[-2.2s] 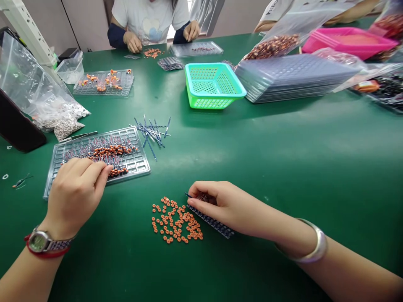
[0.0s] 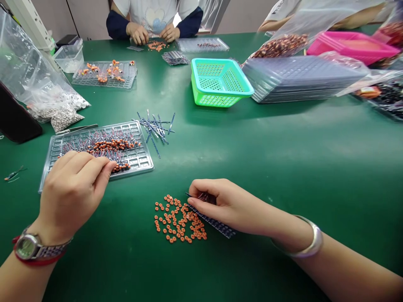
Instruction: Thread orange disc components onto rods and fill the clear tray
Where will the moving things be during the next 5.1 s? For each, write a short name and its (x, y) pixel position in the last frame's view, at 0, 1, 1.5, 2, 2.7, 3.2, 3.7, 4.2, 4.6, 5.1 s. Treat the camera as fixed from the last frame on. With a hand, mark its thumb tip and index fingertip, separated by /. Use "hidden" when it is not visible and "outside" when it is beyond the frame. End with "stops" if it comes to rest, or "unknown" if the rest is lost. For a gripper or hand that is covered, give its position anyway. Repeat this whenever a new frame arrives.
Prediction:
dark blue circuit board strip with wires: (212, 221) (210, 219) (209, 220) (199, 203) (187, 205) (205, 225) (200, 244) (210, 204) (210, 209) (209, 211)
left hand: (111, 169)/(108, 168) (110, 171)/(108, 168) (110, 171)/(109, 169) (112, 172)/(110, 171) (118, 175)/(115, 174) (153, 200)/(152, 200) (175, 229)/(181, 236) (98, 170)/(99, 174) (98, 166)/(96, 171) (98, 162)/(98, 161)
right hand: (189, 200)/(200, 207) (186, 199)/(198, 206) (185, 199)/(197, 206) (188, 200)/(198, 210) (188, 203)/(198, 215) (186, 203)/(201, 215) (175, 221)/(179, 225) (190, 180)/(192, 185) (188, 190)/(192, 194) (188, 193)/(196, 201)

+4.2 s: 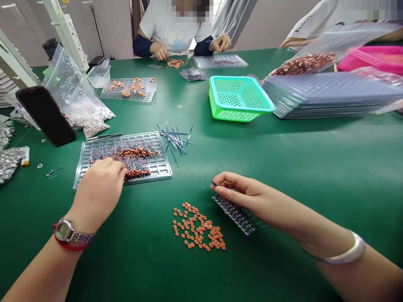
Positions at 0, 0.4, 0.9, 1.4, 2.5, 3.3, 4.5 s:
dark blue circuit board strip with wires: (233, 212) (232, 217) (231, 219) (237, 227) (250, 244) (242, 234) (241, 238)
left hand: (128, 171)/(126, 175) (127, 168)/(124, 172) (126, 164)/(125, 163) (126, 159)/(124, 159) stops
right hand: (213, 187)/(213, 192) (210, 196)/(213, 202) (209, 200)/(217, 208) (212, 207)/(228, 216) (225, 221)/(242, 231) (221, 214)/(235, 224) (218, 216)/(235, 225)

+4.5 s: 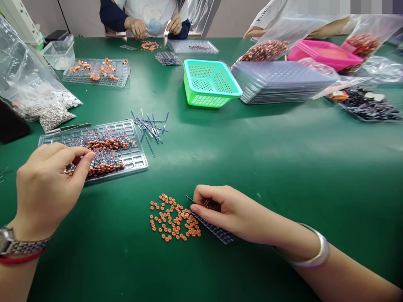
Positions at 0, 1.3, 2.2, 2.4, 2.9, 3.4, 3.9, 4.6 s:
dark blue circuit board strip with wires: (212, 226) (212, 227) (196, 213) (195, 214) (211, 257) (224, 214) (219, 227) (215, 226)
left hand: (91, 157)/(88, 154) (91, 157)/(89, 154) (102, 163)/(101, 160) (112, 171)/(111, 167) (188, 241)/(192, 247) (86, 173)/(87, 179) (83, 163)/(77, 168) (88, 159)/(81, 161)
right hand: (191, 207)/(207, 214) (191, 208)/(207, 215) (190, 212)/(207, 223) (189, 211)/(204, 221) (188, 232)/(197, 239) (208, 185)/(205, 191) (196, 204)/(205, 212) (199, 208)/(211, 220)

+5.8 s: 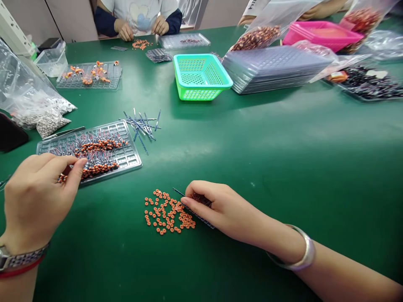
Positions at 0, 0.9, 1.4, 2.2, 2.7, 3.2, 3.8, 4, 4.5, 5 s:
dark blue circuit board strip with wires: (198, 213) (199, 215) (198, 218) (192, 212) (197, 217) (195, 243) (208, 196) (207, 201) (218, 208) (216, 218)
left hand: (84, 163)/(77, 165) (82, 165)/(77, 165) (80, 165)/(76, 167) (83, 167)/(79, 168) (144, 201)/(145, 200) (175, 232)/(175, 242) (76, 171)/(75, 179) (81, 169)/(79, 175) (77, 161)/(73, 163) (78, 161)/(73, 162)
right hand: (186, 198)/(196, 209) (186, 198)/(200, 210) (184, 199)/(199, 212) (183, 206)/(196, 218) (182, 204)/(196, 215) (177, 222)/(180, 228) (195, 174)/(197, 178) (192, 182)/(191, 187) (204, 200)/(206, 206) (198, 209)/(206, 223)

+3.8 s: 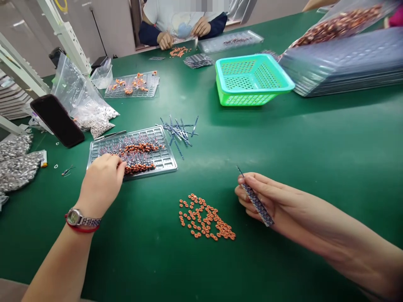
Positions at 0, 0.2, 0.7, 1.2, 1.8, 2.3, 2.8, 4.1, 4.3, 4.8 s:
dark blue circuit board strip with wires: (257, 204) (256, 209) (268, 219) (265, 229) (260, 238) (255, 239) (253, 239) (251, 234) (248, 235) (238, 252)
left hand: (123, 163)/(121, 170) (127, 162)/(124, 167) (127, 155)/(123, 157) (128, 155)/(124, 156) (129, 155)/(125, 155) (130, 156)/(125, 155) (129, 157)/(123, 154) (130, 160)/(123, 156) (135, 163)/(130, 160) (217, 242)/(216, 247)
right hand: (242, 179)/(243, 184) (239, 186)/(235, 192) (250, 208)/(252, 215) (242, 216)/(252, 232) (238, 225)/(253, 247) (236, 219)/(252, 242) (237, 220)/(252, 242) (234, 222)/(256, 242) (232, 223)/(256, 245) (222, 233)/(232, 250)

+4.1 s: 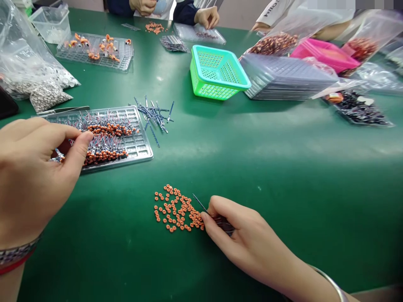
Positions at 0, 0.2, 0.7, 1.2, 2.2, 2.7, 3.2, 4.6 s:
dark blue circuit board strip with wires: (220, 224) (218, 225) (216, 250) (243, 245) (235, 229) (228, 232) (226, 224) (225, 229)
left hand: (88, 146)/(78, 141) (96, 150)/(88, 146) (195, 241)/(193, 247) (146, 196)/(141, 204) (73, 141)/(61, 148) (75, 141)/(64, 144) (75, 141)/(63, 142) unknown
right hand: (205, 213)/(226, 231) (203, 215)/(226, 234) (203, 233)/(208, 248) (230, 217)/(211, 210) (221, 217)/(223, 231) (212, 221)/(219, 237) (210, 214)/(214, 228) (209, 215)/(220, 233)

